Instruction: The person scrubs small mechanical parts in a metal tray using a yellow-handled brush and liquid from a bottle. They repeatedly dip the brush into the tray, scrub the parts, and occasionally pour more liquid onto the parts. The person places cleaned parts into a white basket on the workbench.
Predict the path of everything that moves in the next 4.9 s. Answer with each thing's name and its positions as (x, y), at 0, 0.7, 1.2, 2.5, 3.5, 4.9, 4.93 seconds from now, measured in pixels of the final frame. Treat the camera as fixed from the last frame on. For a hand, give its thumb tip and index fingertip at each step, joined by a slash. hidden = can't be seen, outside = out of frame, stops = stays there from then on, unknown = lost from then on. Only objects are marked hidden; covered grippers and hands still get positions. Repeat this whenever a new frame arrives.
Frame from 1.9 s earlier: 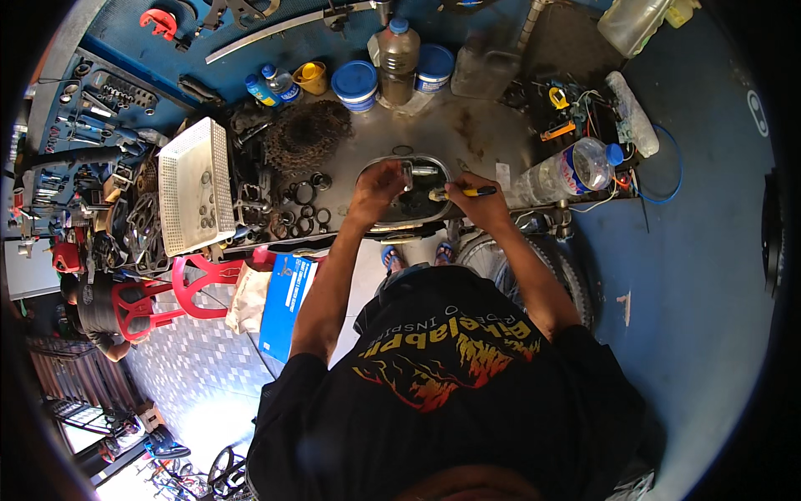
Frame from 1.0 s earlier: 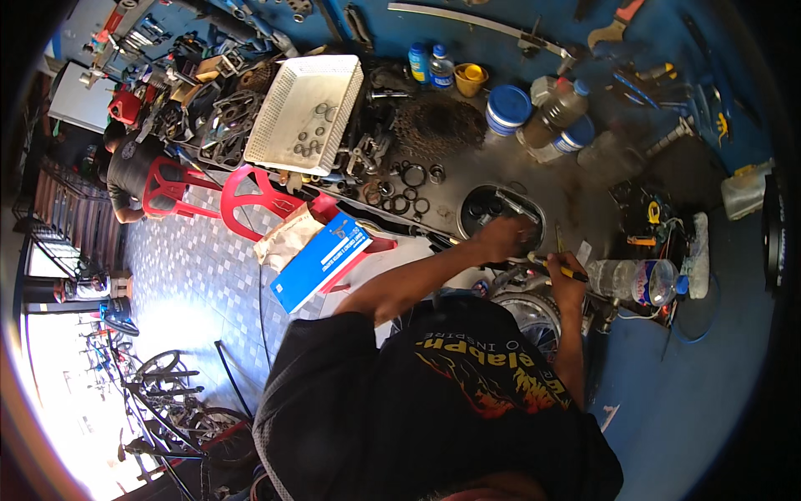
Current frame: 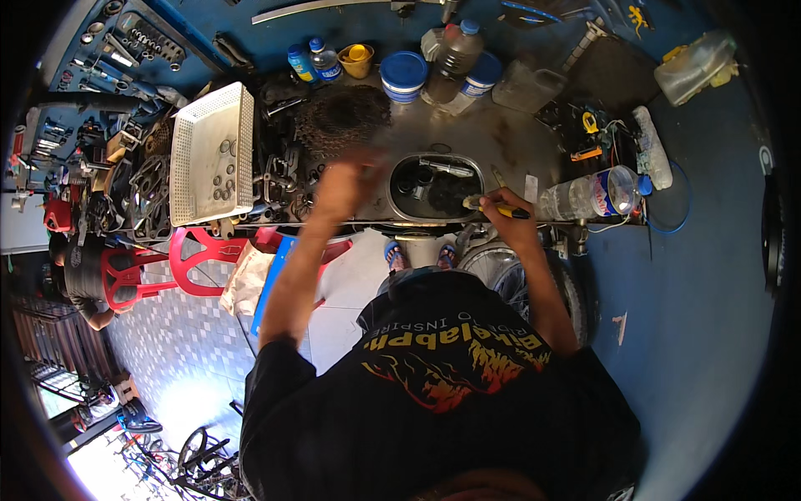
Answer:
yellow-handled brush: (497, 208) (475, 204) (477, 171) (480, 179) (480, 190) (483, 181) (485, 177)
long silver hub axle: (446, 168) (446, 168) (437, 175) (428, 182) (424, 169) (432, 177) (435, 177)
left hand: (375, 169)/(376, 152) (435, 173)/(447, 157) (427, 185)/(434, 164) (420, 189)/(424, 198) (429, 176)/(423, 168) (426, 189)/(427, 177) (428, 189)/(429, 177)
right hand: (481, 202)/(486, 202) (470, 205)/(478, 192) (463, 173)/(468, 178) (454, 191)/(463, 184) (459, 193)/(465, 178) (464, 182)/(467, 171) (466, 178)/(470, 167)

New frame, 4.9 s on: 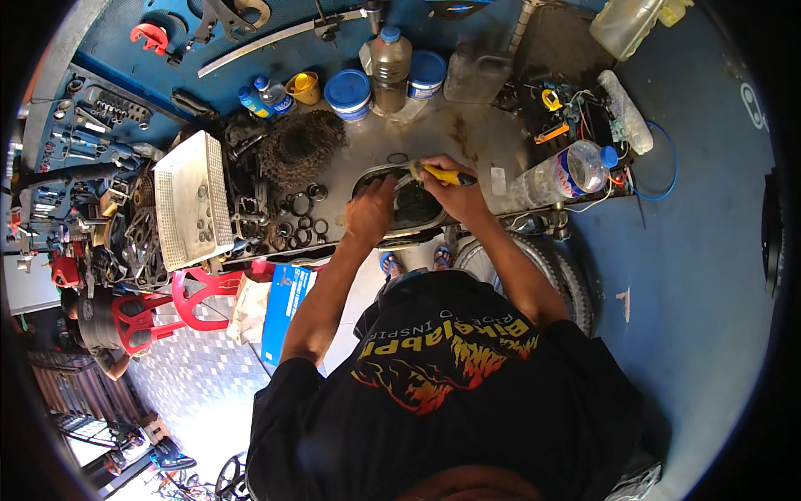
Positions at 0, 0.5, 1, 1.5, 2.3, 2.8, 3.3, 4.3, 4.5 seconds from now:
yellow-handled brush: (443, 175) (441, 189) (450, 172) (438, 182) (451, 192) (443, 178) (445, 182) (435, 179) (438, 174)
long silver hub axle: (400, 183) (394, 176) (388, 176) (382, 170) (378, 175) (385, 173) (385, 171) (373, 168) (390, 176)
left hand: (391, 197)/(390, 185) (391, 187)/(386, 175) (387, 171)/(386, 162) (388, 169)/(380, 164) (371, 164)/(370, 163) (393, 176)/(384, 161) (388, 174)/(385, 154) (378, 167)/(374, 152) (389, 174)/(382, 155)
right hand: (424, 180)/(426, 169) (428, 195)/(428, 181) (427, 165)/(425, 170) (418, 170)/(425, 175) (434, 190)/(434, 188) (425, 166)/(422, 175) (420, 168)/(424, 180) (410, 167)/(412, 174) (414, 165)/(412, 171)

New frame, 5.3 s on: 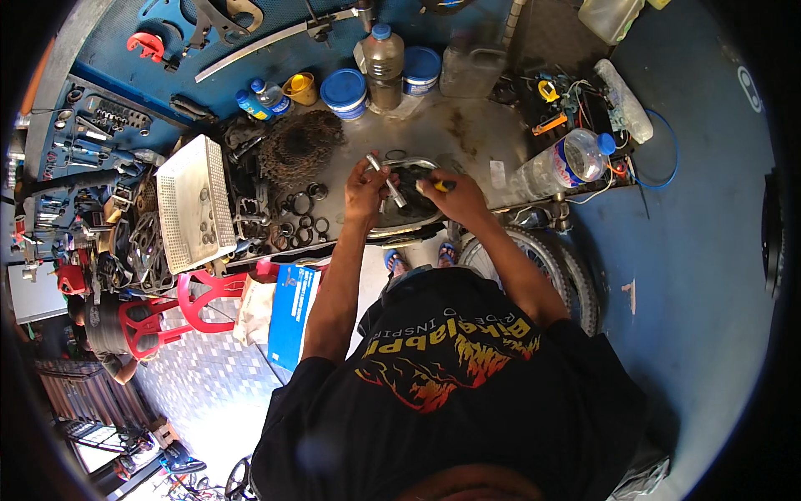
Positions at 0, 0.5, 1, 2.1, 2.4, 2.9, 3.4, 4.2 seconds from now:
yellow-handled brush: (439, 185) (443, 175) (446, 184) (448, 172) (453, 182) (478, 189) (481, 188) (449, 189)
long silver hub axle: (387, 180) (388, 175) (383, 171) (385, 167) (383, 159) (406, 173) (188, 191) (194, 235)
left hand: (383, 168)/(375, 154) (379, 168)/(380, 157) (370, 161)/(374, 153) (378, 166)/(376, 150) (376, 159)/(373, 144) (424, 176)/(424, 160) (205, 185)/(195, 175) (335, 190)/(331, 173)
right hand: (421, 182)/(431, 181) (420, 167)/(421, 173) (426, 179)/(431, 188) (424, 163)/(428, 171) (434, 174)/(435, 183) (459, 180)/(465, 188) (460, 180)/(466, 187) (430, 186)/(436, 181)

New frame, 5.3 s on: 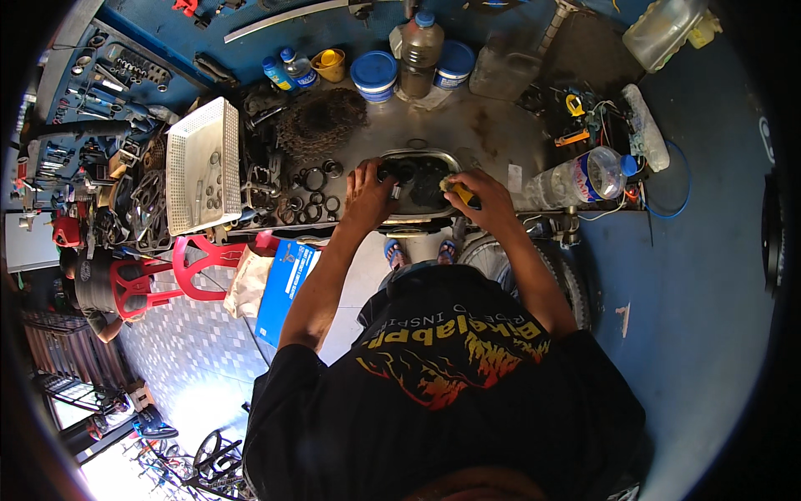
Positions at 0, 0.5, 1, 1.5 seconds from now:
small metal hub fitting: (396, 192) (414, 187) (411, 182) (411, 180)
left hand: (391, 203)/(395, 180) (416, 201)/(413, 181) (415, 195)/(410, 175) (411, 191)/(407, 175)
right hand: (448, 197)/(454, 182) (431, 189)/(434, 186) (433, 186)/(436, 183) (426, 192)/(430, 189)

